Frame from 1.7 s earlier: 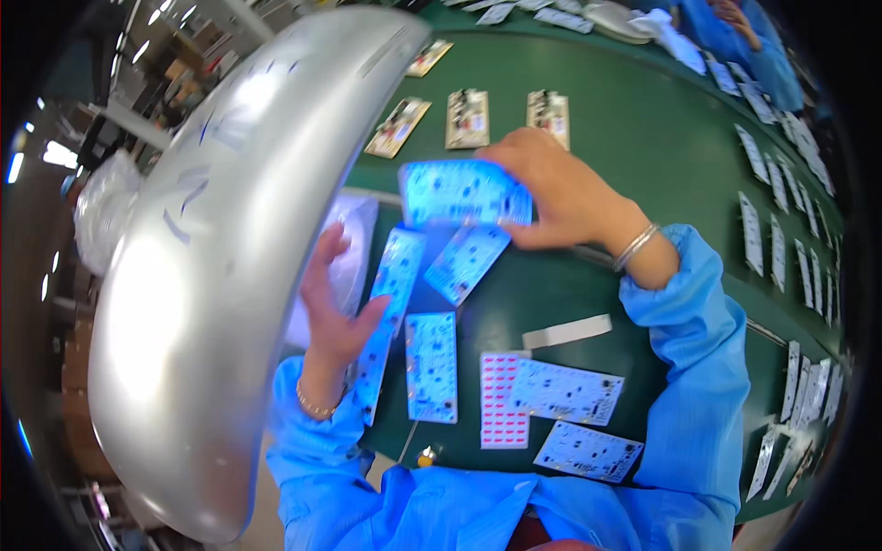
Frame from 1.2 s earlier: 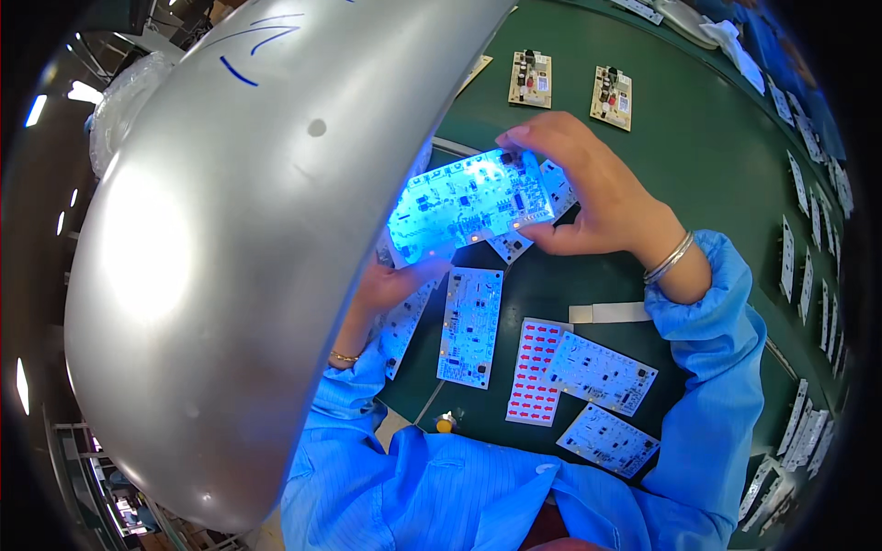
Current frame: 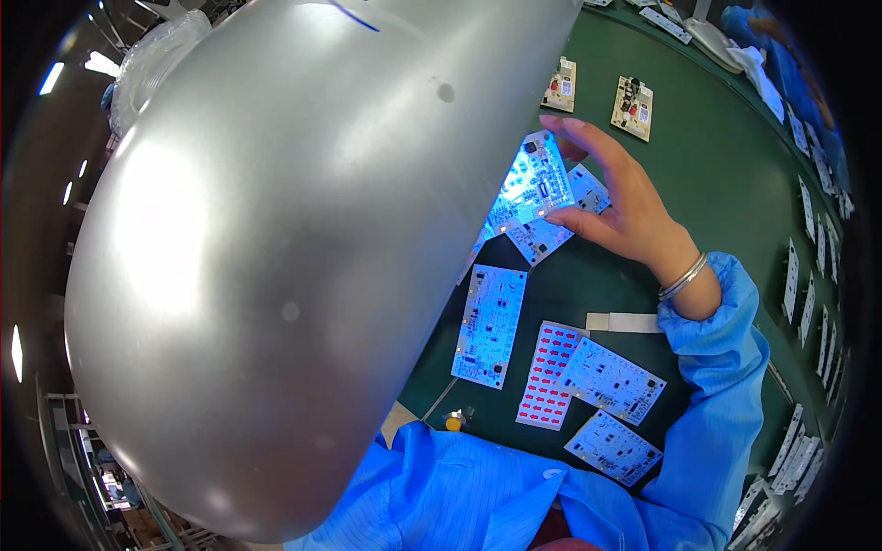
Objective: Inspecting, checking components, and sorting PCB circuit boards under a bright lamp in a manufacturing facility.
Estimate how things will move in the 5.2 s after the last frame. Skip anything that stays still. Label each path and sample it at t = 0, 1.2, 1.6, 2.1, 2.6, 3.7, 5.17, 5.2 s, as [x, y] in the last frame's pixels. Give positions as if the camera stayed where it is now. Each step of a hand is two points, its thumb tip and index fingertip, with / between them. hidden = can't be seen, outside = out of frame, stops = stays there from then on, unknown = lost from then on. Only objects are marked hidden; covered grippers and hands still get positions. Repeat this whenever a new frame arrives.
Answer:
white and beige circuit board: [521, 189] [520, 191] [515, 212] [696, 141] [669, 128] stops
white and beige circuit board: [791, 281] [791, 281] [791, 281] [791, 281] [787, 261] [492, 202] [506, 173] [505, 173]
left hand: [467, 244]/[360, 182] [446, 233]/[404, 163] [394, 170]/[467, 173] [419, 193]/[450, 197] [408, 197]/[419, 199] [479, 247]/[429, 156] [439, 237]/[333, 154] [439, 237]/[335, 153]
right hand: [559, 217]/[562, 122] [564, 200]/[555, 158] [563, 175]/[554, 217] [707, 159]/[692, 170] [774, 269]/[796, 269] [537, 213]/[490, 145] [541, 203]/[542, 102] [541, 198]/[539, 103]

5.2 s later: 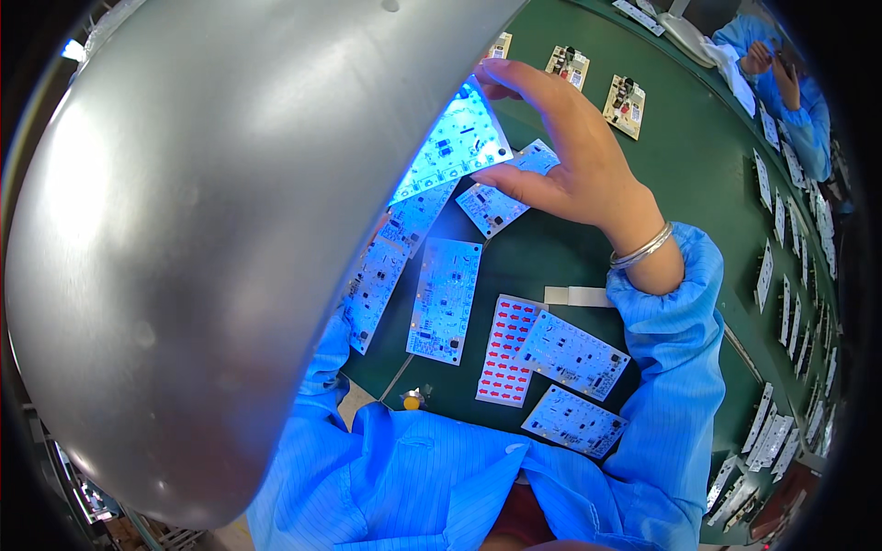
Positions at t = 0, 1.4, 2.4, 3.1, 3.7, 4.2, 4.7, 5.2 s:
white and beige circuit board: [448, 145] [696, 154] [674, 164] stops
white and beige circuit board: [763, 275] [763, 275] [762, 251] [517, 168] [463, 184] [461, 195] [465, 182] [539, 133]
left hand: [381, 211]/[276, 132] [376, 204]/[387, 181] [365, 201]/[372, 176] [447, 233]/[401, 137] [441, 246]/[374, 146] [445, 254]/[386, 151] [387, 181]/[433, 189] [334, 157]/[406, 207]
right hand: [486, 168]/[483, 72] [730, 139]/[723, 156] [734, 259]/[748, 250] [493, 225]/[465, 199] [510, 215]/[518, 129] [512, 222]/[519, 132] [528, 176]/[511, 168] [596, 110]/[577, 104]

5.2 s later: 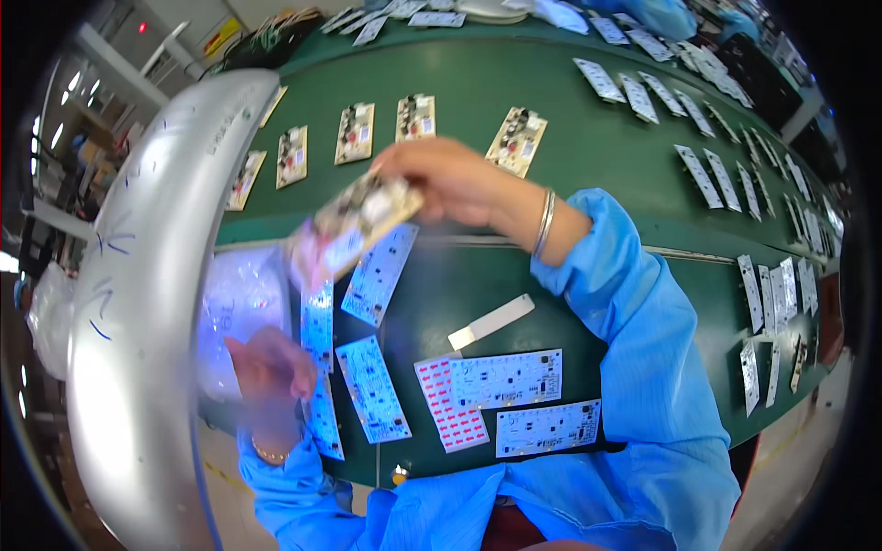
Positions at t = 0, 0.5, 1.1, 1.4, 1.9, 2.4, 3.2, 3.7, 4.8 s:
white and beige circuit board: [354, 225] [475, 69] [461, 71] stops
white and beige circuit board: [598, 79] [598, 79] [595, 76] [500, 49] [291, 314] [301, 327] [328, 270] [332, 296] [318, 320]
left hand: [226, 334]/[295, 342] [258, 334]/[291, 340] [264, 325]/[290, 335] [275, 337]/[278, 329] [330, 360]/[230, 328] [323, 374]/[223, 337] [241, 335]/[290, 301] [270, 348]/[310, 307] [283, 307]/[324, 300]
right hand: [397, 163]/[381, 168] [487, 85]/[491, 87] [584, 83]/[604, 78] [519, 70]/[531, 51] [346, 307]/[279, 270] [353, 305]/[280, 262] [335, 219]/[359, 254] [350, 237]/[368, 268] [353, 324]/[360, 361]

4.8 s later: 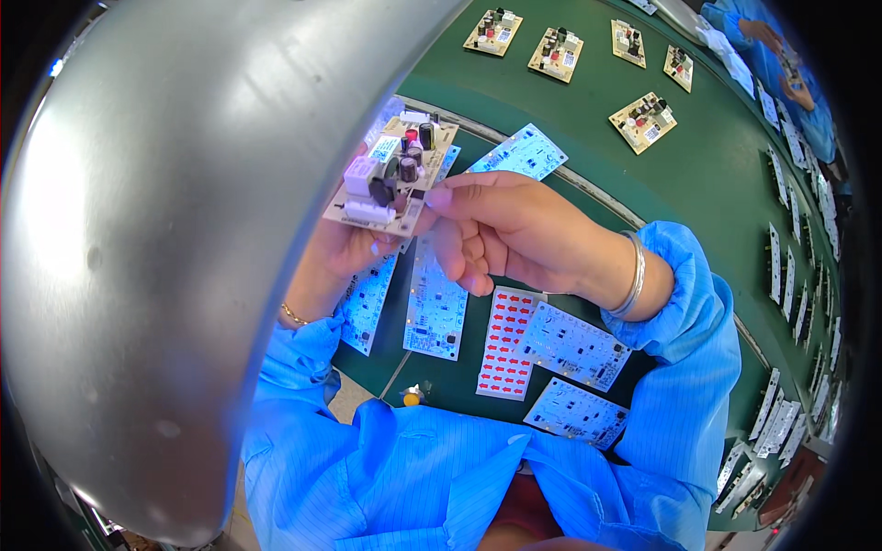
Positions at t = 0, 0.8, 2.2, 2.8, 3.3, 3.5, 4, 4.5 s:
white and beige circuit board: [393, 172] [417, 124] [701, 100] stops
white and beige circuit board: [779, 176] [779, 176] [723, 70] [379, 131] [396, 120] [393, 122] [397, 121] [426, 128]
left hand: [358, 146]/[408, 157] [335, 132]/[391, 143] [307, 132]/[346, 124] [403, 193]/[329, 100] [399, 211]/[323, 111] [390, 214]/[303, 117] [388, 209]/[294, 118] [381, 196]/[263, 130]
right hand: [444, 186]/[428, 231] [504, 73]/[471, 72] [722, 104]/[738, 96] [428, 155]/[405, 114] [442, 153]/[421, 46] [448, 145]/[417, 43] [463, 139]/[430, 29] [458, 153]/[431, 59]

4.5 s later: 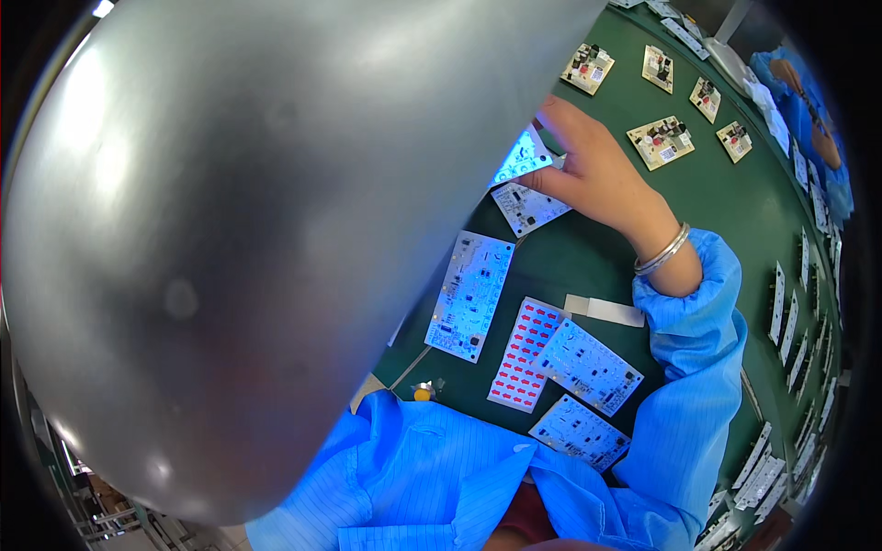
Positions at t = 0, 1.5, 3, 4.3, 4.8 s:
white and beige circuit board: [515, 157] [539, 147] [470, 246] [708, 166] [711, 198]
left hand: [438, 212]/[323, 126] [385, 146]/[430, 134] [410, 134]/[471, 131] [393, 240]/[474, 233] [427, 268]/[482, 269]
right hand: [519, 177]/[506, 78] [535, 170]/[531, 110] [486, 295]/[508, 169] [696, 181]/[729, 170] [710, 249]/[746, 224]

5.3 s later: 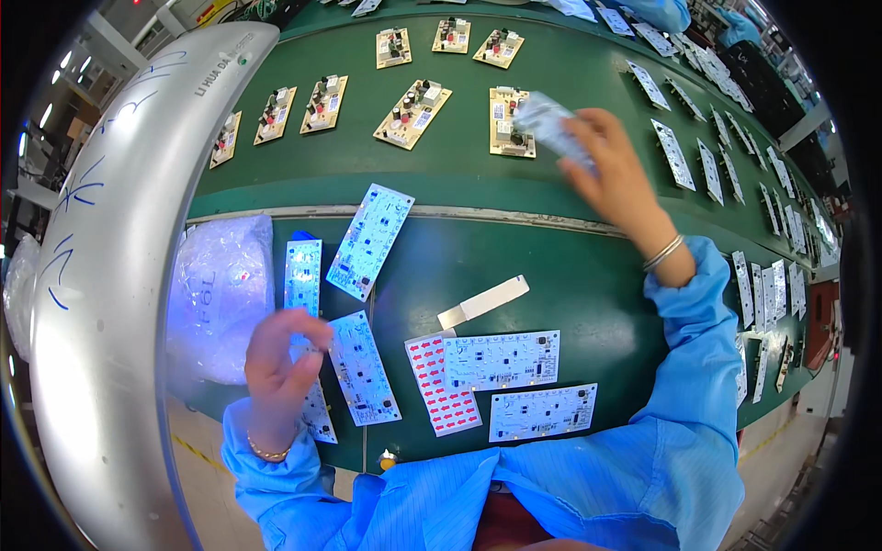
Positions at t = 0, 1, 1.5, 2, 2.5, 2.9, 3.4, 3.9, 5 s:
white and beige circuit board: [511, 123] [499, 118] [507, 112] [460, 126] stops
white and beige circuit board: [554, 129] [317, 296] [308, 298] [312, 302] [314, 308] [316, 309] [327, 302] [325, 284] [331, 268]
left hand: [317, 365]/[306, 315] [337, 337]/[254, 295] [336, 338]/[223, 294] [339, 325]/[223, 305] [342, 349]/[223, 326] [341, 347]/[216, 327] [335, 341]/[205, 316] [315, 330]/[213, 285] [263, 280]/[304, 272]
right hand: [569, 165]/[567, 126] [511, 133]/[508, 95] [518, 98]/[529, 79] [400, 278]/[343, 194] [396, 291]/[338, 217] [398, 282]/[351, 207] [398, 298]/[364, 210] [401, 287]/[361, 198] [387, 251]/[362, 189]

